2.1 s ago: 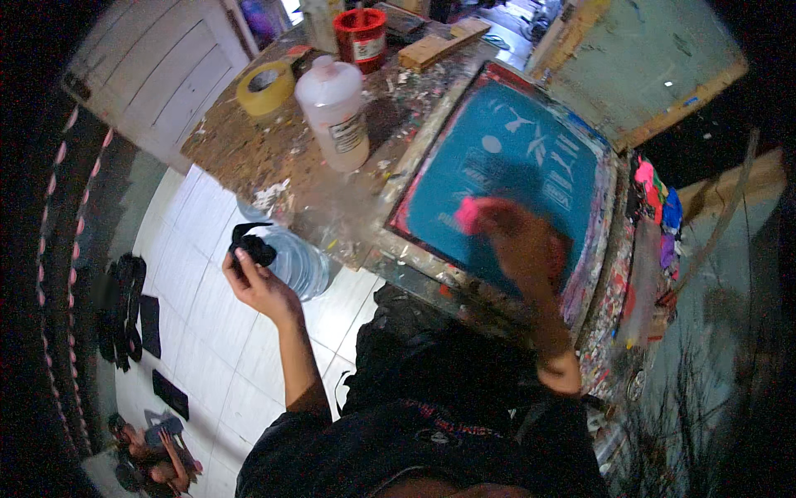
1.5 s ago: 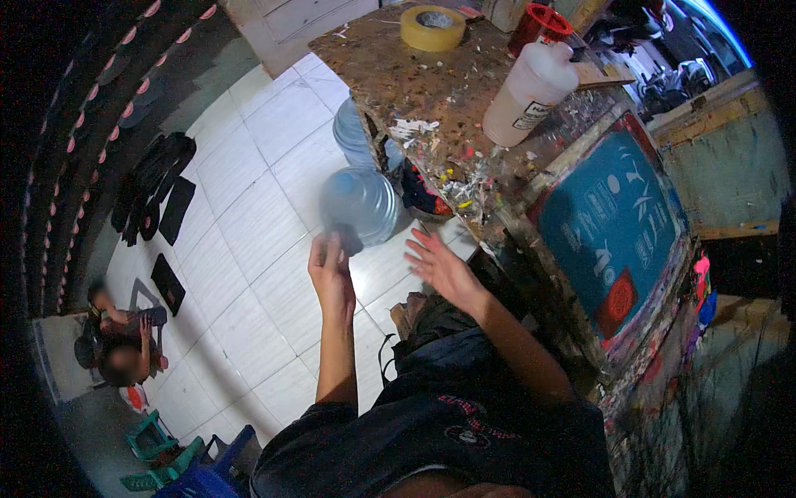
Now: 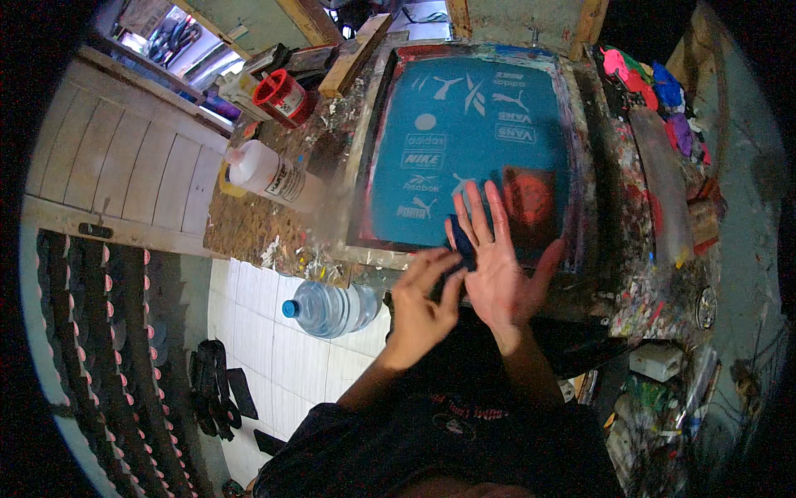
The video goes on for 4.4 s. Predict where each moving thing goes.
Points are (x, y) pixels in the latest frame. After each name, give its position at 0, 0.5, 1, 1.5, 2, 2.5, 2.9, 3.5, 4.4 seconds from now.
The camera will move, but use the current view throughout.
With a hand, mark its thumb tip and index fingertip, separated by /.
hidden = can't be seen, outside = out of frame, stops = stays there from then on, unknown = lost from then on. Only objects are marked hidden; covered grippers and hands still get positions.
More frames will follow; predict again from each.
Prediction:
dark navy rag: (459, 242) (442, 240) (453, 233) (449, 249) (449, 257) (463, 254) (464, 237) (440, 251) (421, 237)
left hand: (454, 270)/(451, 252) (436, 251)/(435, 233) (439, 258)/(444, 223) (443, 268)/(450, 245) (447, 248)/(443, 226) (459, 268)/(465, 255) (454, 255)/(457, 241) (440, 239)/(444, 226) (426, 234)/(421, 222)
right hand: (574, 243)/(488, 183) (573, 253)/(487, 192) (589, 258)/(503, 190) (590, 259)/(502, 187) (578, 281)/(497, 193) (571, 278)/(504, 189) (582, 279)/(506, 190) (576, 276)/(495, 193) (435, 380)/(423, 276)

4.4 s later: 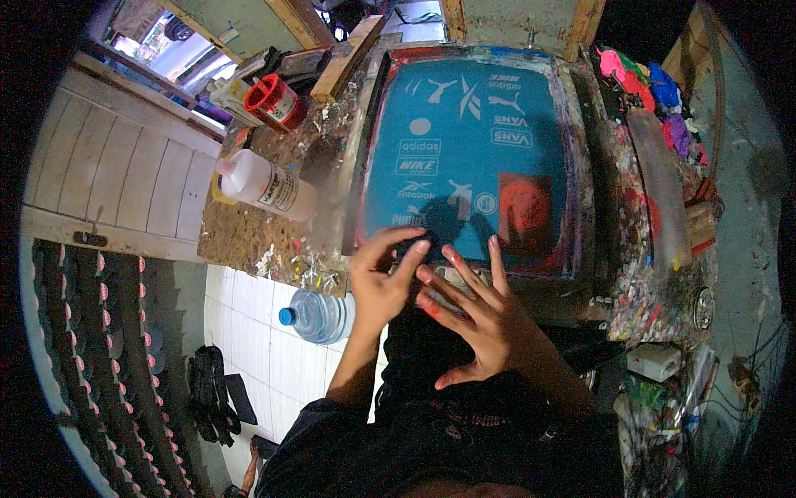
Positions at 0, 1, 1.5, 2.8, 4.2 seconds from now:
dark navy rag: (417, 248) (439, 279) (424, 270) (437, 290) (447, 281)
left hand: (422, 244)/(417, 232) (454, 286)/(461, 274) (438, 275)/(439, 263) (447, 302)/(458, 289) (466, 276)/(463, 262)
right hand: (435, 391)/(420, 288) (456, 389)/(473, 303) (457, 396)/(460, 316) (480, 367)/(449, 333) (480, 297)/(520, 226)

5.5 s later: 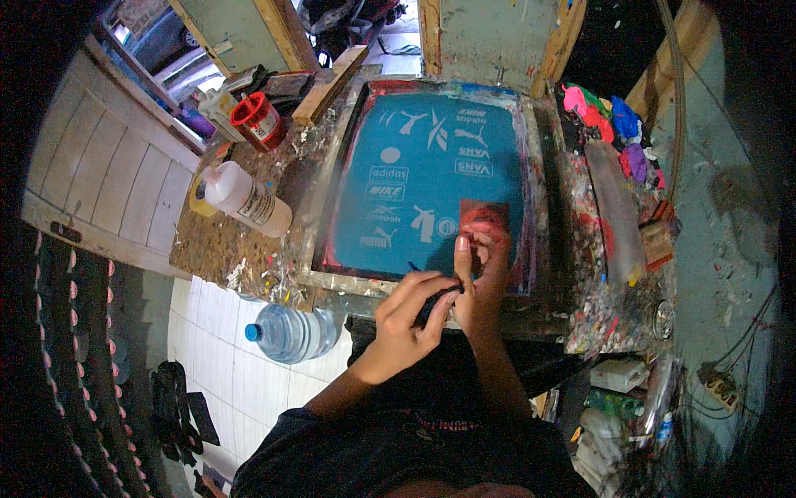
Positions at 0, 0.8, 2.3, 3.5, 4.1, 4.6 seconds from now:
dark navy rag: (438, 300) (448, 313) (389, 262) (383, 265) (368, 255) (380, 278)
left hand: (449, 296)/(448, 282) (452, 316)/(456, 300) (408, 252)/(400, 242) (401, 260)/(399, 249) (377, 239)/(370, 234) (404, 273)/(394, 262)
right hand: (457, 243)/(474, 224) (461, 240)/(472, 230) (425, 287)/(410, 246) (433, 283)/(420, 265) (427, 291)/(406, 268) (427, 297)/(406, 277)

